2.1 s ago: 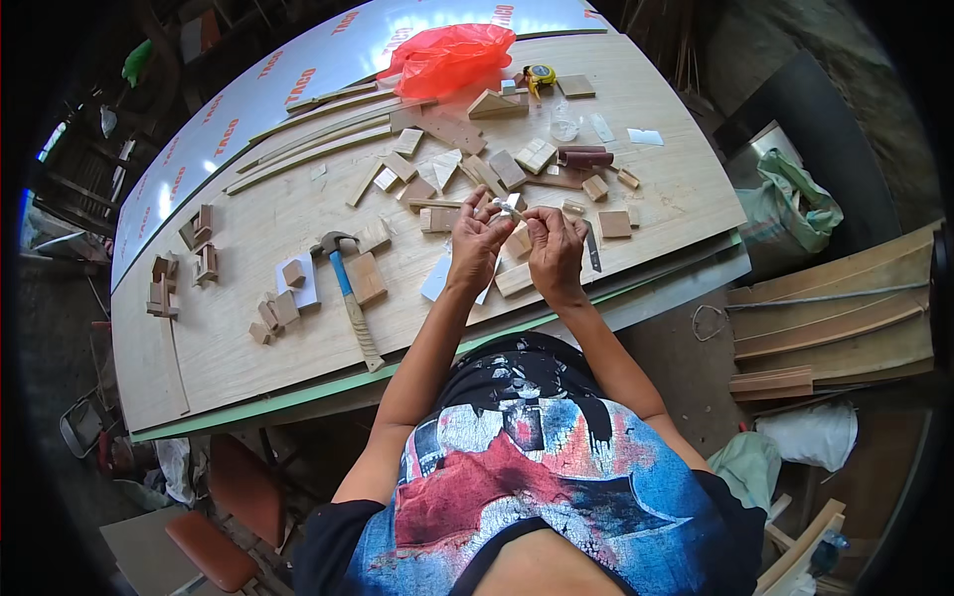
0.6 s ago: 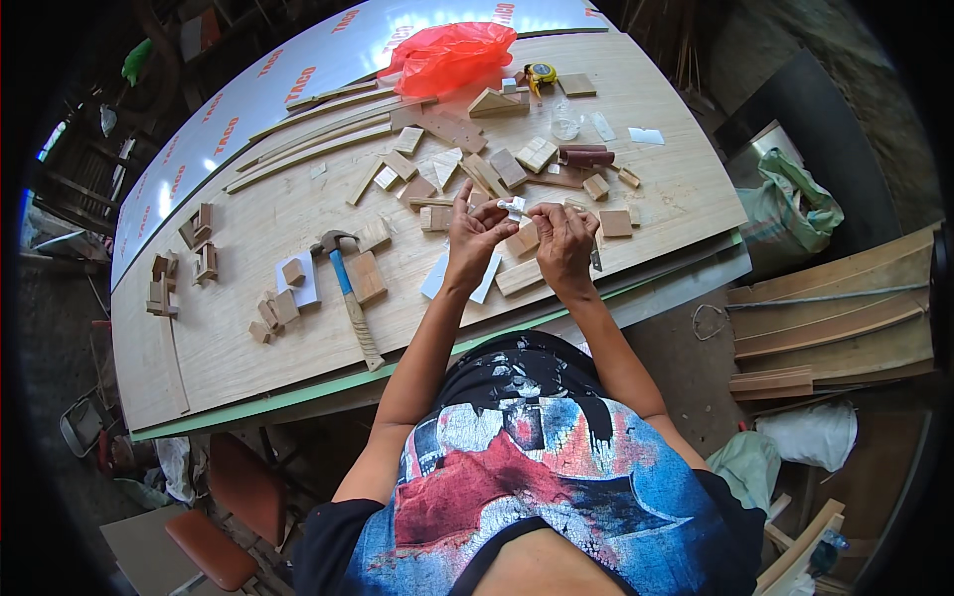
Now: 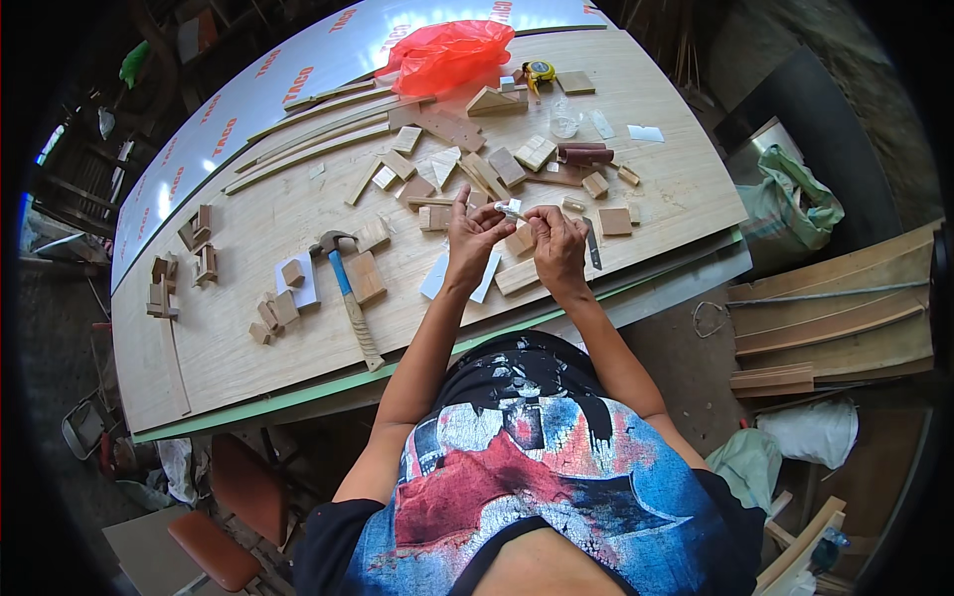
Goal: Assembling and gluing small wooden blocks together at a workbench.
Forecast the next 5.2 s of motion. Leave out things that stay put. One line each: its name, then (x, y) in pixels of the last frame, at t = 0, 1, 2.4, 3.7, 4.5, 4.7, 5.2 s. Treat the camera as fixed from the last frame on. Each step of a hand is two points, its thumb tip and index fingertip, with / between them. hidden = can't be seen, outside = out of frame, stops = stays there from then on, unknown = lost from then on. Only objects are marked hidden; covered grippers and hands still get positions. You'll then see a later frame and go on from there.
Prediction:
small wooden block: (511, 210) (530, 194) (559, 146) (551, 199) (569, 209) (574, 210) (569, 197)
long block of joined wood pieces: (520, 241) (520, 241) (520, 241) (520, 241) (537, 226) stops
thin glue applicator stick: (513, 213) (553, 181) (572, 115) hidden hidden hidden hidden
left hand: (511, 226)/(465, 187) (532, 206)/(497, 177) (563, 156)/(532, 133) (551, 214)/(525, 178) (528, 244)/(521, 221) (529, 240)/(522, 213) (541, 243)/(533, 216)
right hand: (532, 218)/(531, 218) (562, 194)/(570, 193) (577, 159)/(573, 158) (562, 205)/(552, 203) (577, 214)/(570, 213) (579, 215)/(574, 214) (583, 201)/(567, 197)

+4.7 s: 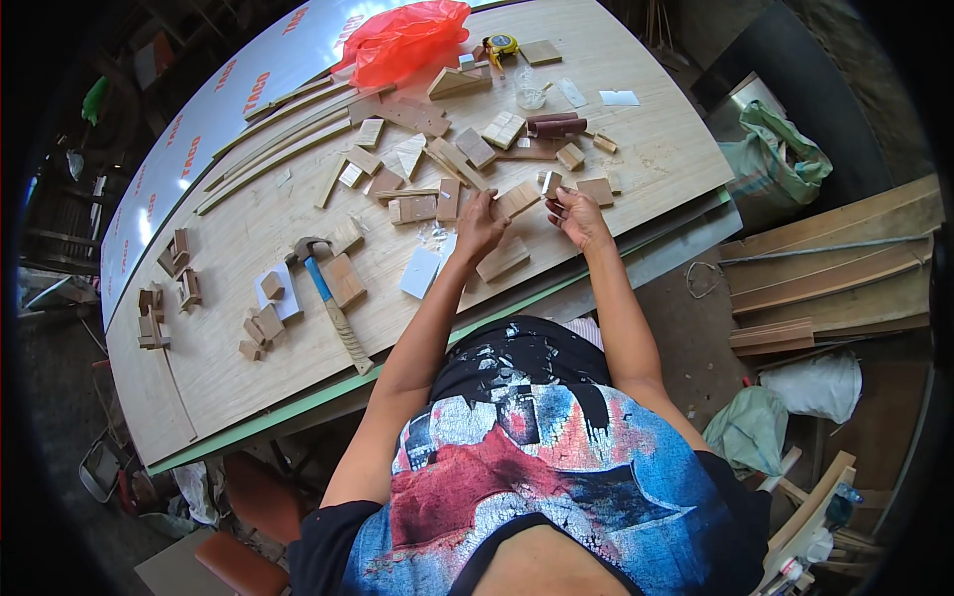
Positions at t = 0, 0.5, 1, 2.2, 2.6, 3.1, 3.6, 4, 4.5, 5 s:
small wooden block: (550, 185) (543, 173) (546, 164) (541, 159) (528, 154) stops
left hand: (507, 220)/(496, 194) (519, 222)/(508, 195) (517, 199)/(517, 205) (517, 187)/(520, 189) (517, 176)/(519, 172) (519, 174)/(520, 174) (519, 175)/(520, 175) (518, 179)/(518, 171) (520, 181)/(511, 147) (519, 180)/(510, 149)
right hand: (556, 189)/(551, 188) (558, 175)/(541, 173) (557, 167)/(549, 163) (548, 158)/(541, 152) (543, 153)/(540, 143) (538, 154)/(534, 143) stops

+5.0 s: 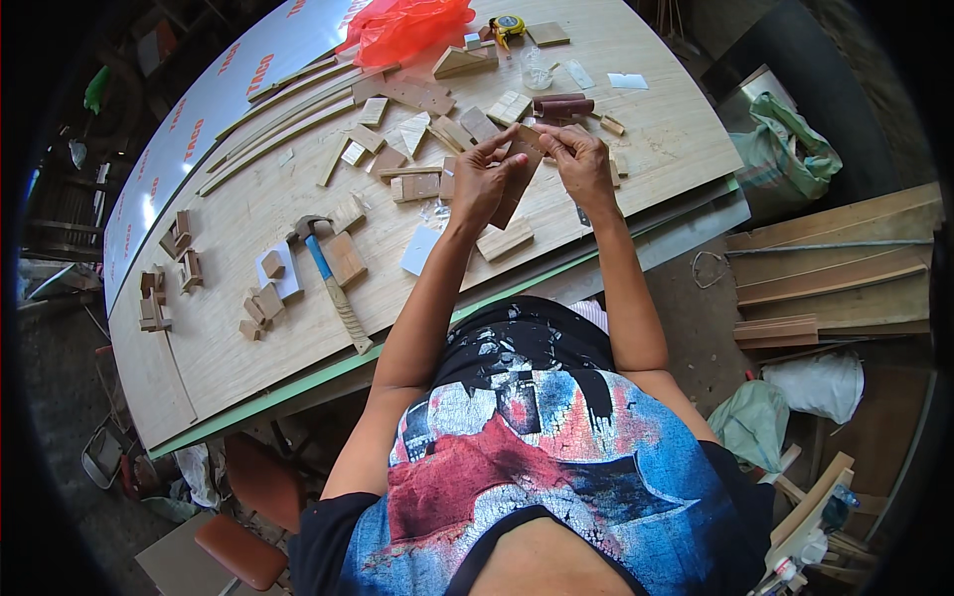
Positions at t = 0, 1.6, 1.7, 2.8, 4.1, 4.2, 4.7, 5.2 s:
small wooden block: (529, 137) (549, 143) (548, 140) (526, 136) (529, 136) (529, 137) (530, 140) (539, 136)
right hand: (542, 138)/(537, 126) (558, 160)/(542, 116) (559, 157)/(543, 114) (534, 144)/(537, 117) (534, 142)/(540, 113) (533, 147)/(539, 117) (532, 147)/(541, 116) (558, 136)/(546, 112)

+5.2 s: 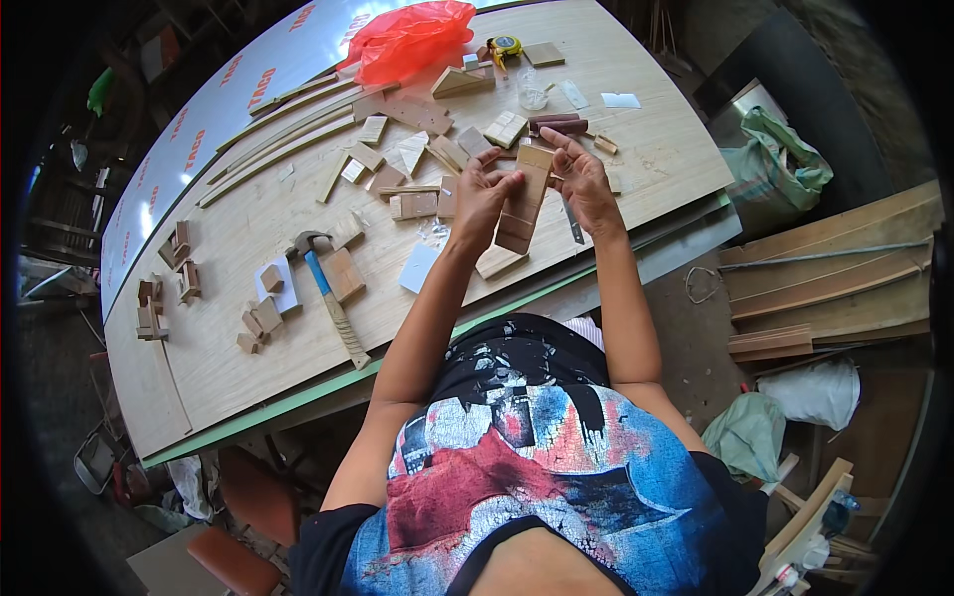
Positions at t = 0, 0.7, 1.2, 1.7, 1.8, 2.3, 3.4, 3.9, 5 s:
small wooden block: (535, 156) (544, 149) (545, 153) (550, 155) (550, 155) (554, 153) hidden (546, 194) (546, 168)
long block of joined wood pieces: (522, 209) (525, 191) (528, 177) (529, 177) (529, 177) (532, 176) (524, 184) (520, 199) (526, 196)
left hand: (521, 172)/(501, 151) (544, 190)/(507, 137) (544, 194)/(508, 136) (547, 193)/(504, 132) (549, 193)/(505, 131) (550, 193)/(507, 130) (517, 199)/(512, 140) (508, 215)/(502, 159) (526, 223)/(494, 178)
right hand: (554, 156)/(543, 132) (535, 179)/(544, 128) (552, 164)/(551, 123) (550, 169)/(548, 128) (554, 171)/(552, 126) (552, 173)/(556, 124) (531, 174)/(545, 150) (534, 189)/(545, 171) (538, 184)/(544, 148)

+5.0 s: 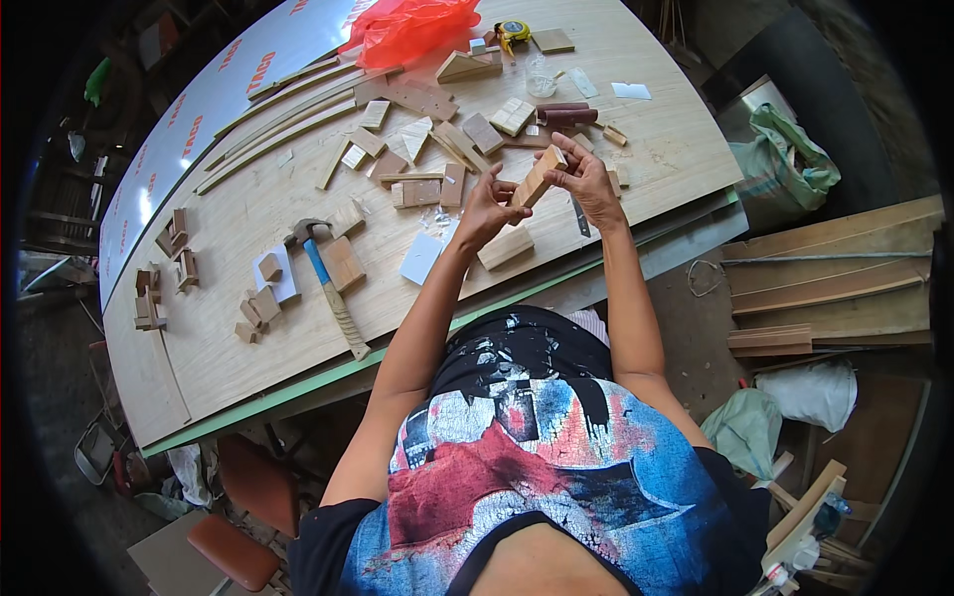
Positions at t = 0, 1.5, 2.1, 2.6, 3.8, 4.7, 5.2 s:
small wooden block: (553, 158) (544, 189) (545, 189) (518, 197) (535, 192) stops
long block of joined wood pieces: (532, 186) (520, 195) (531, 192) (496, 200) (506, 201) stops
short flat wooden strip: (462, 146) (462, 146) (462, 146) (462, 146) (505, 194) (511, 192) (512, 193)
left hand: (531, 213)/(499, 167) (499, 209)/(486, 165) (524, 207)/(516, 164) (476, 178)/(468, 163) (482, 216)/(471, 191) (485, 214)/(479, 191) (483, 214)/(479, 190)
right hand: (545, 175)/(552, 137) (555, 204)/(560, 164) (550, 205)/(549, 168) (518, 183)/(524, 165) (564, 189)/(564, 165) (550, 194)/(549, 170) (552, 194)/(550, 169)

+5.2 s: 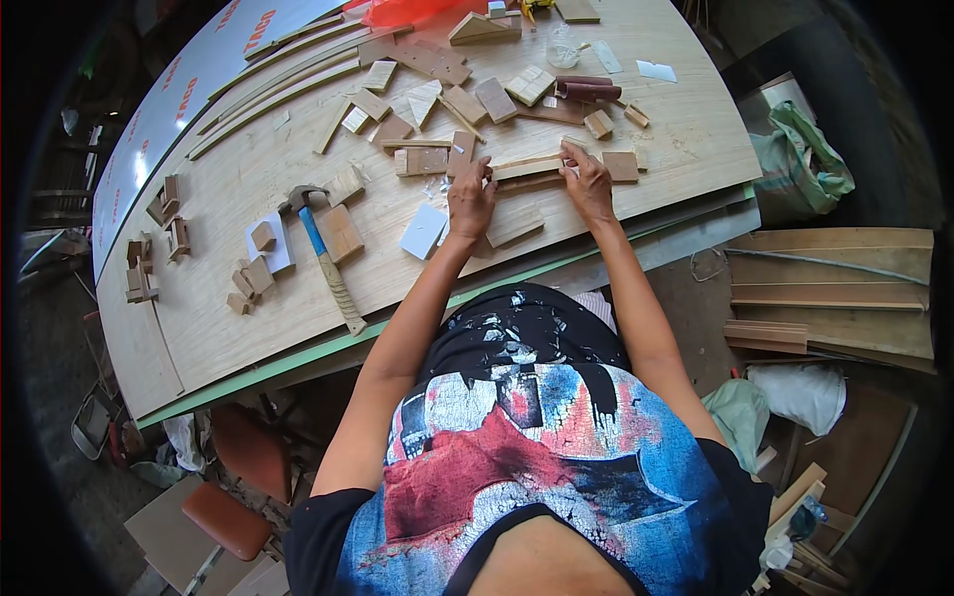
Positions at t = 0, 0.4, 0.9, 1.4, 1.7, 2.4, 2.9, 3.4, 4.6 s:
short flat wooden strip: (526, 168) (526, 166) (495, 156) (489, 130) stops
short flat wooden strip: (417, 143) (417, 143) (417, 143) (428, 145) (427, 145) (467, 130) (522, 167) stops
left hand: (491, 185)/(488, 160) (491, 181)/(489, 159) (472, 160)/(466, 140) (406, 150)/(403, 128) (406, 150)/(408, 128) (456, 140)/(457, 110) (470, 178)/(467, 153) (492, 185)/(489, 156) (486, 187)/(493, 165)
right hand: (565, 169)/(565, 143) (564, 168)/(564, 143) (550, 154)/(546, 130) (453, 139)/(444, 115) (445, 144)/(436, 123) (487, 146)/(478, 131) (551, 169)/(544, 150) (566, 171)/(564, 149) (571, 174)/(569, 166)

